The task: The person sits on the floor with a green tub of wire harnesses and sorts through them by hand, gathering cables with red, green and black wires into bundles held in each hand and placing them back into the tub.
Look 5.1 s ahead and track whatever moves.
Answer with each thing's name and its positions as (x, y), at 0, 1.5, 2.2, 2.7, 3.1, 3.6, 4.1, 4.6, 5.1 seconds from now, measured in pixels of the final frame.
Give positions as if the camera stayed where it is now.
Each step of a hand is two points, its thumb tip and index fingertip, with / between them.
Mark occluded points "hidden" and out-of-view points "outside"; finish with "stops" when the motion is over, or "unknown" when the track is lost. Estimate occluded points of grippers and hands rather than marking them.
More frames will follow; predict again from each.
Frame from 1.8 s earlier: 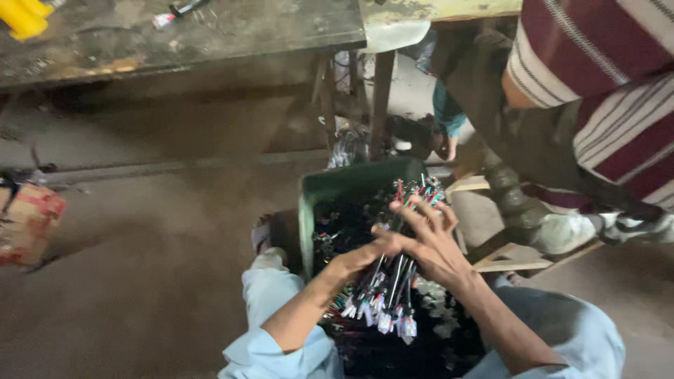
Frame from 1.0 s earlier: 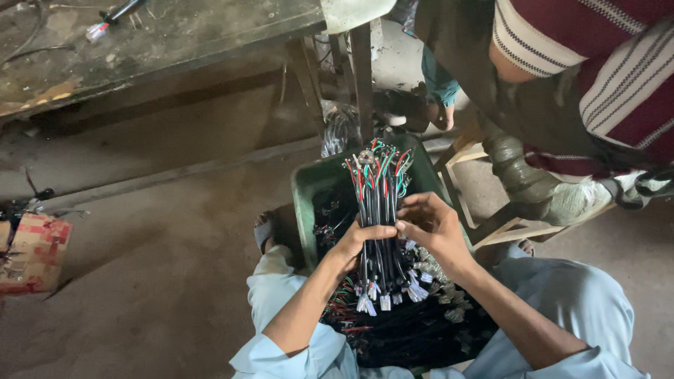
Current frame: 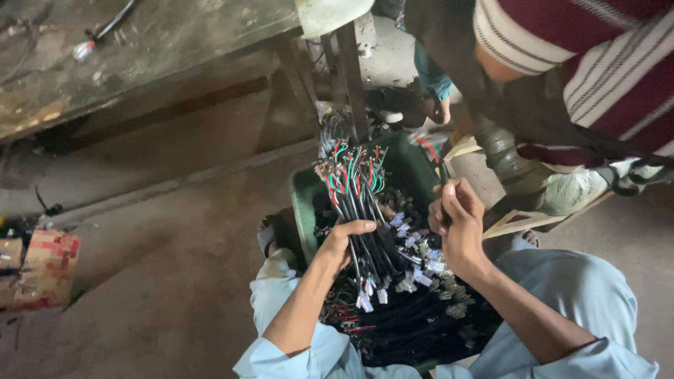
bundle of black wire harnesses: (363, 223) (369, 235) (351, 224) (354, 225) (366, 229) (368, 227) (364, 230) (372, 232) (373, 232)
bundle of black wire harnesses: (444, 195) (476, 169) (437, 198) (436, 205) (422, 215) (422, 223) (435, 222) (423, 221) (429, 220)
left hand: (369, 226)/(381, 212) (377, 235)/(386, 222) (356, 214)/(367, 214) (360, 219)/(370, 215) (375, 232)/(379, 217) (378, 234)/(383, 216) (370, 233)/(380, 227) (382, 230)/(384, 211) (390, 225)/(389, 210)
right hand: (450, 184)/(441, 192) (462, 169)/(464, 175) (438, 191)/(435, 206) (414, 202)/(417, 203) (409, 207)/(410, 216) (412, 216)/(410, 216) (427, 207)/(425, 214) (404, 210)/(404, 214) (414, 202)/(415, 212)

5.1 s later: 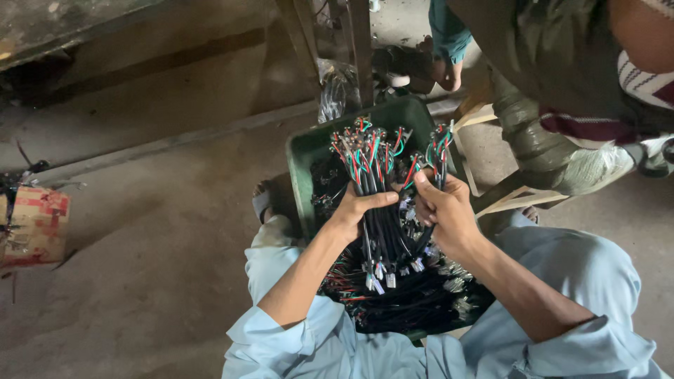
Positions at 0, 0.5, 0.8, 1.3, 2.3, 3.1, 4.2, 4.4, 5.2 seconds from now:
bundle of black wire harnesses: (374, 205) (371, 202) (371, 202) (381, 212) (376, 208) (372, 209) (364, 195) (363, 198) (368, 200)
bundle of black wire harnesses: (435, 195) (431, 194) (435, 194) (424, 202) (432, 200) (438, 201) (424, 196) (420, 198) (418, 201)
left hand: (392, 199)/(392, 182) (383, 198)/(387, 172) (383, 197)/(383, 183) (398, 205)/(397, 188) (387, 201)/(391, 188) (379, 200)/(387, 191) (383, 182)/(370, 171) (383, 186)/(374, 172) (383, 192)/(379, 177)
right hand: (420, 175)/(420, 186) (419, 172)/(410, 182) (419, 171)/(419, 180) (409, 179)/(410, 186) (412, 181)/(411, 181) (438, 165)/(433, 182) (395, 191)/(401, 196) (395, 196)/(399, 198) (397, 191)/(397, 188)

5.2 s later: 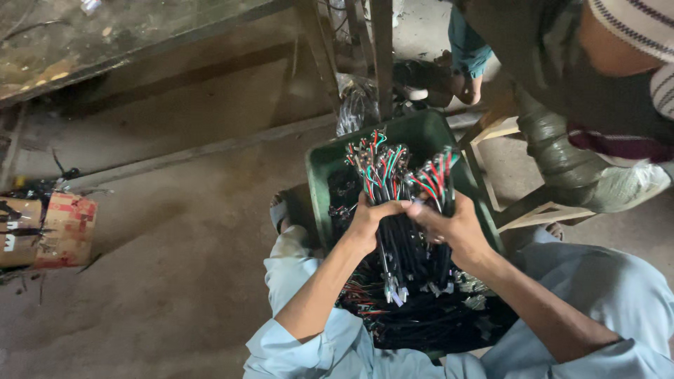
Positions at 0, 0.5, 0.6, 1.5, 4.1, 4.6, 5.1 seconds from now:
bundle of black wire harnesses: (389, 214) (373, 211) (363, 206) (368, 208) hidden hidden (417, 176)
bundle of black wire harnesses: (439, 216) (460, 211) (462, 208) (460, 206) hidden hidden hidden
left hand: (404, 205)/(400, 191) (383, 192)/(385, 180) (372, 186)/(376, 179) (377, 190)/(378, 183) unknown
right hand: (418, 205)/(418, 202) (437, 194)/(444, 197) (441, 191)/(448, 197) (435, 197)/(439, 200) unknown

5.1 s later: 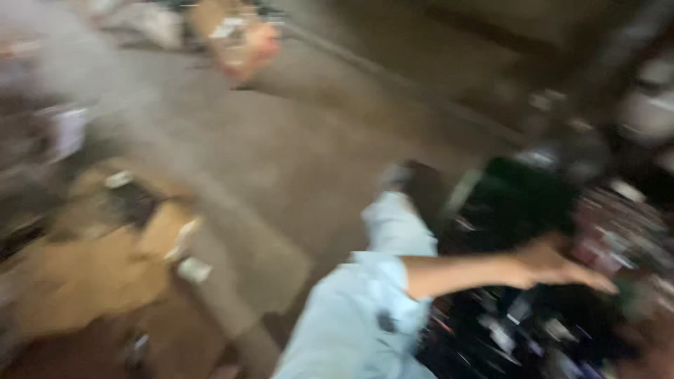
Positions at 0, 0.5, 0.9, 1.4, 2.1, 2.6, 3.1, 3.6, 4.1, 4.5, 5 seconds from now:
bundle of black wire harnesses: (600, 263) (551, 264) (560, 285) (562, 288) (556, 285) (546, 283) (547, 280) (538, 272) (526, 245) (536, 256) (543, 269)
bundle of black wire harnesses: hidden outside (645, 332) (647, 339) (673, 346) (624, 329) (622, 332) (652, 343) (638, 336) (625, 328) (601, 323)
left hand: (599, 289)/(608, 273) (592, 272)/(577, 250) (595, 300)/(598, 275) (589, 304)/(600, 290) (585, 294)/(593, 282) (576, 284)/(582, 282) (587, 280)/(588, 275) (575, 278)/(580, 274) (558, 238)/(563, 233) (569, 258)/(569, 244) (571, 277)/(572, 261)
right hand: outside (657, 301)/(657, 314) (626, 303)/(626, 299) (636, 302)/(636, 310) (645, 304)/(660, 312) (595, 302)/(602, 302) (592, 295)/(597, 300) (642, 307)/(659, 313) (617, 312)/(624, 315) (627, 306)/(622, 298) (574, 291)/(584, 289)

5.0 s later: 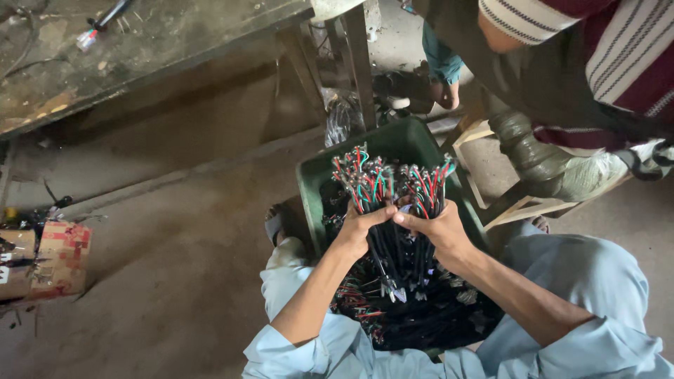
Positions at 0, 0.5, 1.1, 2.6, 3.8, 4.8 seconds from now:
bundle of black wire harnesses: (376, 219) (375, 221) (374, 223) (385, 230) (382, 227) (375, 229)
bundle of black wire harnesses: (424, 221) (428, 221) (431, 218) (446, 201) (462, 190) (440, 207)
left hand: (391, 209)/(385, 197) (383, 201)/(387, 202) (381, 217)/(383, 204) (401, 229)/(407, 210) (397, 215)/(399, 206) (395, 217)/(391, 207)
right hand: (397, 218)/(401, 210) (404, 215)/(400, 211) (400, 214)/(402, 209) (413, 198)/(422, 194) (429, 186)/(437, 179) (407, 209)/(413, 202)

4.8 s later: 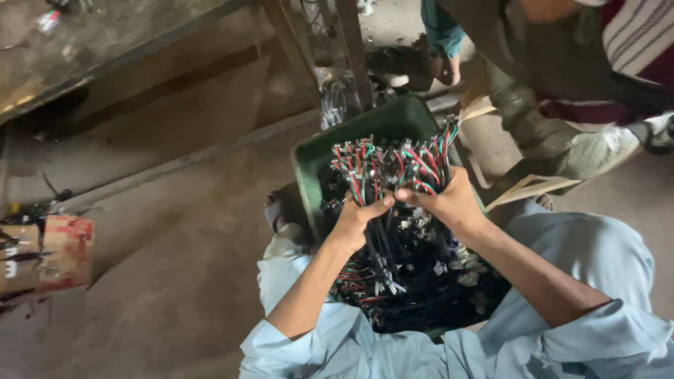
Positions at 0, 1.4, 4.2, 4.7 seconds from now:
bundle of black wire harnesses: (371, 214) (377, 355) outside outside
bundle of black wire harnesses: (436, 189) (449, 211) hidden hidden
left hand: (391, 201)/(387, 191) (389, 346)/(380, 333) outside outside
right hand: (402, 193)/(409, 185) (416, 211)/(424, 198) unknown

